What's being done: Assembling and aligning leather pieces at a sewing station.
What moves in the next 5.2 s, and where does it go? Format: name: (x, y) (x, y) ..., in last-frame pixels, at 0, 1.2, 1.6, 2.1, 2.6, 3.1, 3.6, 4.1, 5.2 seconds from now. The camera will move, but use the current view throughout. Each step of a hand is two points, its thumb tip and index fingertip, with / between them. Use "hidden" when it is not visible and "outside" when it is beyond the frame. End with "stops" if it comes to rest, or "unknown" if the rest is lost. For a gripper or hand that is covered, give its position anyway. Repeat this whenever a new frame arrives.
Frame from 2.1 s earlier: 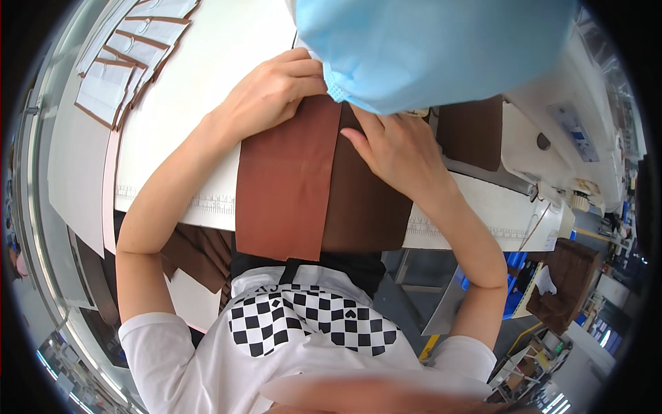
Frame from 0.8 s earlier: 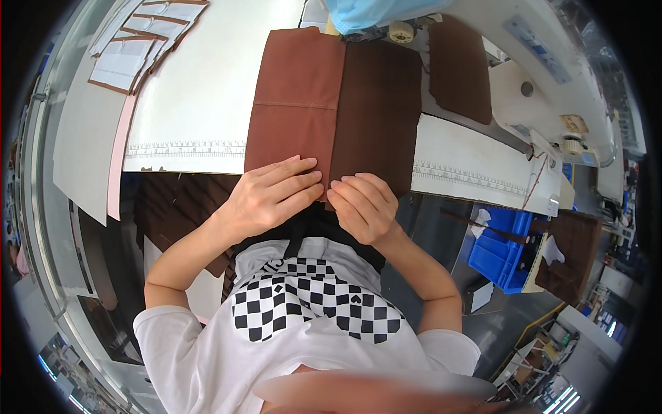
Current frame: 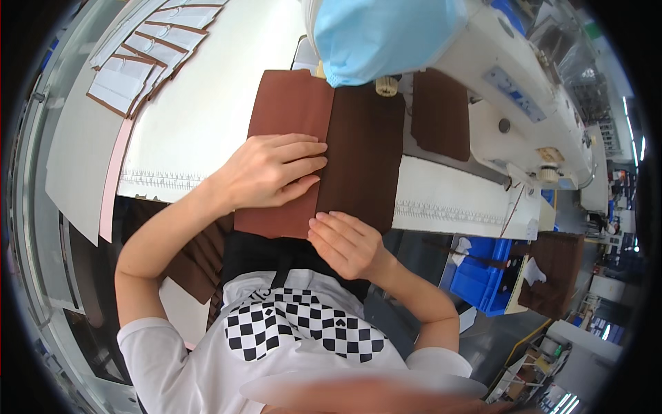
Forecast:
reddish-brown leather panel with white backing: (287, 129) (287, 98) (290, 85) (285, 63) (277, 54) (273, 65) (269, 75) (182, 105) hidden
dark brown leather piece: (362, 155) (369, 148) (373, 133) (378, 118) (383, 104) (387, 92) (371, 91) (260, 99) (168, 248)
dark brown leather piece: (441, 114) (441, 114) (441, 114) (441, 114) (439, 119) (438, 123) (416, 121) (413, 153) (413, 153)
left hand: (311, 183)/(315, 170) (307, 125)/(316, 113) (297, 159)/(307, 149) (298, 131)/(316, 119) (300, 103)/(303, 98) (294, 94)/(299, 88) (319, 10)/outside (160, 86)/(170, 75) (172, 276)/(167, 283)
right hand: (319, 239)/(317, 235) (335, 178)/(332, 167) (332, 162)/(329, 154) (340, 133)/(337, 126) (354, 120)/(348, 107) (443, 118)/(448, 115) (418, 149)/(425, 147) (316, 171)/(326, 152) (176, 357)/outside

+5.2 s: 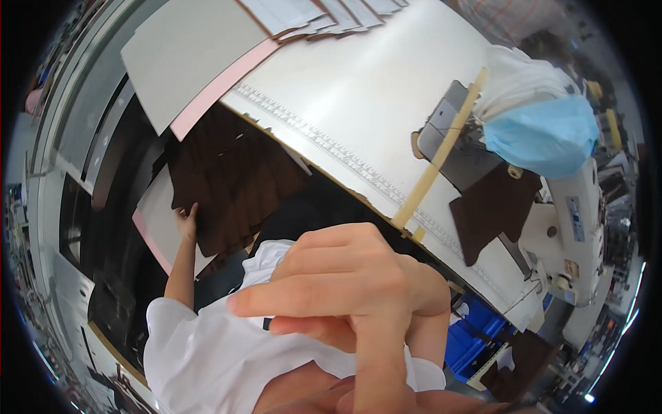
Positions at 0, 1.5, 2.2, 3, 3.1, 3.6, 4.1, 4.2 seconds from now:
reddish-brown leather panel with white backing: (279, 12) (370, 135) (409, 176) (401, 172) (399, 173) (404, 162) stops
dark brown leather piece: (484, 219) (445, 207) (447, 215) (442, 218) (441, 218) (457, 201) stops
left hand: (193, 203)/(182, 207) (407, 115)/(415, 99) (445, 132)/(452, 131) (427, 123)/(447, 135) (427, 123)/(446, 135) (387, 220)/(416, 206) (372, 234)/(386, 230) (374, 235)/(386, 232)
right hand: (275, 305)/(248, 392) (435, 182)/(453, 157) (441, 174)/(458, 148) (443, 176)/(458, 158) (442, 176)/(458, 156) (391, 244)/(403, 226) (389, 243)/(392, 244) (389, 243)/(392, 244)

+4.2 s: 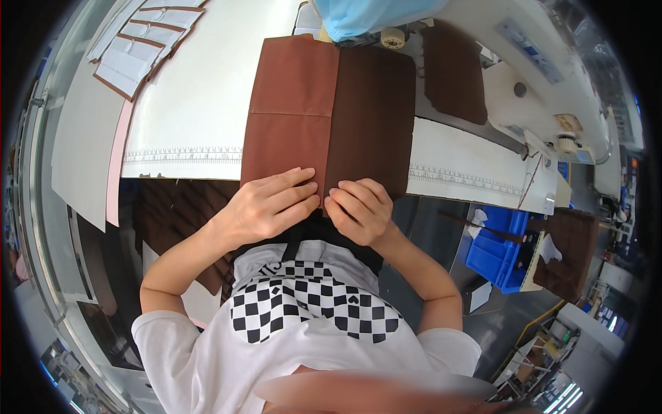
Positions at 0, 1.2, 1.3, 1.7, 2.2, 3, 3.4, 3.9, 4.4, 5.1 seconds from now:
reddish-brown leather panel with white backing: (291, 116) (293, 91) (292, 82) (288, 63) (291, 53) (283, 22) (279, 19) (272, 4) outside (183, 259)
dark brown leather piece: (372, 119) (375, 125) (375, 122) (378, 128) (382, 104) hidden hidden (387, 51) (288, 123) (182, 240)
dark brown leather piece: (454, 75) (454, 75) (454, 75) (454, 75) (454, 75) (454, 75) (454, 75) (452, 83) (390, 113) (391, 120)
left hand: (303, 205)/(311, 196) (325, 112)/(333, 91) (324, 111)/(332, 91) (319, 93)/(318, 83) (306, 123)/(316, 111) (303, 75)/(312, 68) (309, 59)/(314, 51) (284, 38)/(290, 23) outside (143, 227)/(178, 210)
right hand: (329, 203)/(330, 203) (340, 180)/(335, 171) (341, 174)/(336, 163) (345, 143)/(340, 133) (343, 119)/(339, 112) (356, 85)/(349, 67) (361, 85)/(356, 75) (452, 81)/(457, 80) (373, 153)/(385, 152) (214, 233)/(196, 232)

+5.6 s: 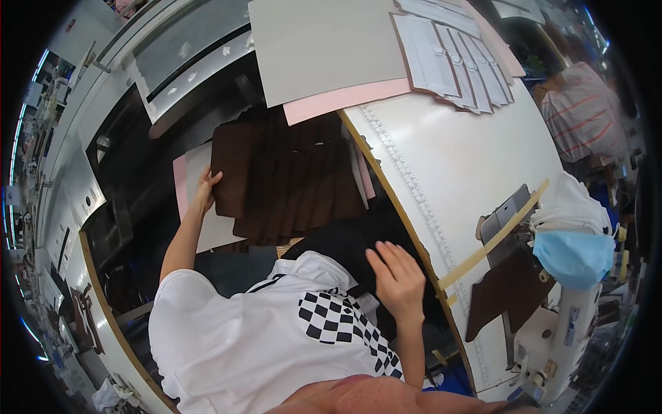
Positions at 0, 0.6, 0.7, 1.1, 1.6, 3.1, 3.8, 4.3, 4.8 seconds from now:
dark brown leather piece: (234, 169) (274, 176) (274, 176) hidden hidden hidden hidden hidden hidden
reddish-brown leather panel with white backing: (426, 56) (426, 56) (426, 56) (421, 43) outside (456, 238) (459, 233) (465, 235) (468, 233)
dark brown leather piece: (494, 298) (481, 275) (473, 282) (474, 284) (478, 281) (474, 291) (492, 275) (486, 283) (491, 282)
left hand: (226, 175)/(225, 164) (302, 41)/(309, 30) (395, 44)/(403, 34) (436, 92)/(447, 78) outside (495, 212)/(505, 225) (475, 235)/(489, 241) (416, 288)/(429, 289) (419, 290)/(433, 289)
right hand: (382, 264)/(373, 253) (465, 294)/(478, 278) (456, 296)/(467, 282) (460, 289)/(472, 279) (465, 280)/(484, 267) (486, 257)/(505, 246) (442, 290)/(460, 274) (423, 298)/(428, 297) (426, 300)/(431, 298)

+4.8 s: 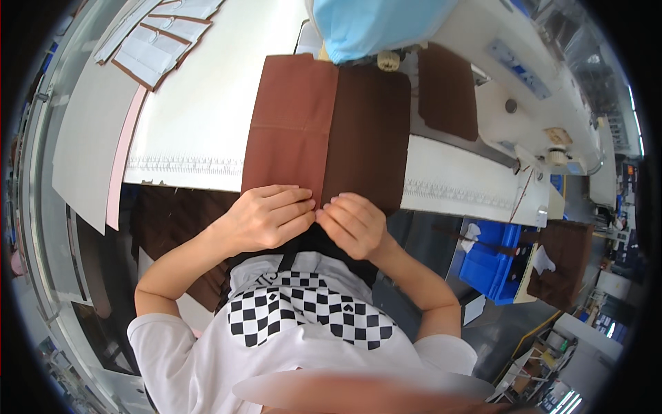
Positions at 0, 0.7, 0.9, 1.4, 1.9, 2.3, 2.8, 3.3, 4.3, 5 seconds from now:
reddish-brown leather panel with white backing: (290, 129) (289, 110) (291, 100) (287, 83) (291, 71) (287, 45) (278, 36) (248, 71) (187, 172) hidden
dark brown leather piece: (368, 135) (369, 149) (369, 145) (368, 151) (375, 125) (378, 111) (380, 94) (383, 77) (223, 99) (177, 281)
dark brown leather piece: (448, 91) (448, 91) (448, 91) (448, 91) (448, 91) (448, 91) (446, 98) (444, 103) (405, 128) (405, 128)
left hand: (304, 222)/(312, 209) (320, 132)/(328, 115) (318, 125)/(326, 111) (315, 108)/(315, 98) (300, 137)/(314, 126) (302, 108)/(319, 99) (302, 87)/(306, 81) (286, 63)/(294, 52) (145, 170)/(157, 141) (174, 284)/(172, 279)
right hand: (327, 219)/(325, 215) (329, 202)/(327, 194) (333, 190)/(330, 180) (339, 158)/(335, 149) (337, 136)/(338, 131) (345, 109)/(345, 106) (347, 107)/(339, 87) (445, 98)/(449, 98) (224, 199)/(219, 174) (290, 213)/(269, 215)

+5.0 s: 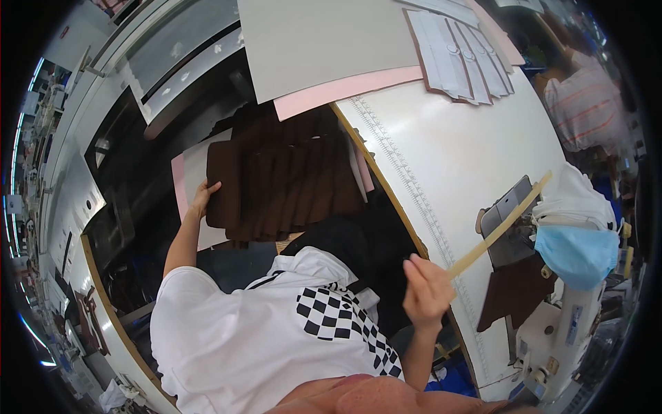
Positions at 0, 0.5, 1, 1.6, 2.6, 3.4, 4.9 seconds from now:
dark brown leather piece: (225, 184) (263, 176) hidden hidden hidden hidden hidden
reddish-brown leather panel with white backing: (437, 55) (437, 55) (432, 43) (433, 48) (453, 250) (462, 239) (468, 231)
dark brown leather piece: (507, 295) (477, 278) (465, 280) (469, 280) (473, 289) (477, 288) (485, 276)
left hand: (221, 184)/(221, 177) (324, 39)/(328, 27) (451, 91)/(462, 76) (432, 39)/(448, 36) (490, 219)/(498, 221) (499, 199)/(507, 214) (415, 281)/(430, 281)
right hand: (416, 272)/(410, 263) (438, 291)/(460, 277) (446, 285)/(463, 267) (454, 280)/(466, 267) (482, 251)/(500, 240) (490, 249)/(502, 242) (425, 296)/(427, 295)

